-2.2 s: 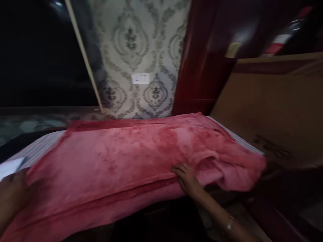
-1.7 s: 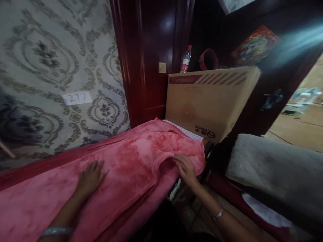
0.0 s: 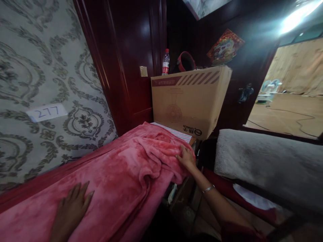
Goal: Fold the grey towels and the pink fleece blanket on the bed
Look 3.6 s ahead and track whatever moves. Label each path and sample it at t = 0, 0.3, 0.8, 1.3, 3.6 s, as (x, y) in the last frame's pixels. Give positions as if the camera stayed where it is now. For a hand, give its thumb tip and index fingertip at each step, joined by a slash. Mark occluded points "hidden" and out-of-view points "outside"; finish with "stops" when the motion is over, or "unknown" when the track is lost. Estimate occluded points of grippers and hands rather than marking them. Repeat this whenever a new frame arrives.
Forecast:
pink fleece blanket: (114, 183) (114, 181) (110, 184) (112, 178) (84, 231)
left hand: (89, 194)/(88, 183) (88, 192)/(89, 183) (148, 181)/(148, 167) (127, 181)/(122, 171) outside
right hand: (178, 155)/(180, 146) (177, 156)/(181, 146) (181, 156)/(185, 149) (159, 156)/(154, 147) (112, 169)/(110, 171)

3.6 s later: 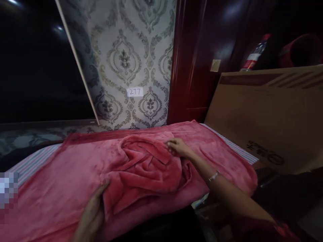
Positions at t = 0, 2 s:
left hand: (113, 179)/(116, 176) (116, 207)/(115, 209)
right hand: (165, 143)/(163, 144) (129, 224)/(116, 214)

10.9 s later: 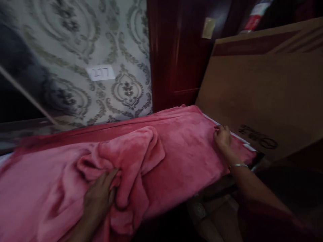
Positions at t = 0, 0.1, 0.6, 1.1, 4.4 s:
pink fleece blanket: (136, 168) (135, 175) (122, 185) (118, 189) (128, 153)
left hand: (112, 183)/(118, 169) (111, 184)/(116, 172) (65, 195)/(72, 186) (65, 196)/(71, 185) unknown
right hand: (216, 131)/(214, 128) (191, 135)/(187, 133) (123, 206)/(121, 205) outside (246, 139)/(249, 139)

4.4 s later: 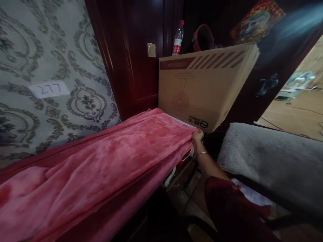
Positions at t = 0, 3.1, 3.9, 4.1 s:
pink fleece blanket: (101, 168) (144, 148) (158, 143) (157, 145)

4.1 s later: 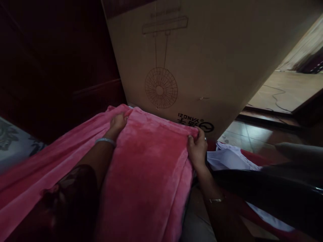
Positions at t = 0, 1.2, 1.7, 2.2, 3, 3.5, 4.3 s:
pink fleece blanket: (129, 185) (89, 216) (81, 221) (102, 195) (119, 179) (129, 177) (131, 176)
left hand: (128, 117)/(126, 116) (74, 152)/(72, 150) unknown
right hand: (190, 136)/(194, 127) (183, 149)/(182, 139) (180, 149)/(183, 136) (188, 140)/(191, 129) (189, 139)/(188, 131) (192, 139)/(193, 128) (188, 139)/(185, 129)

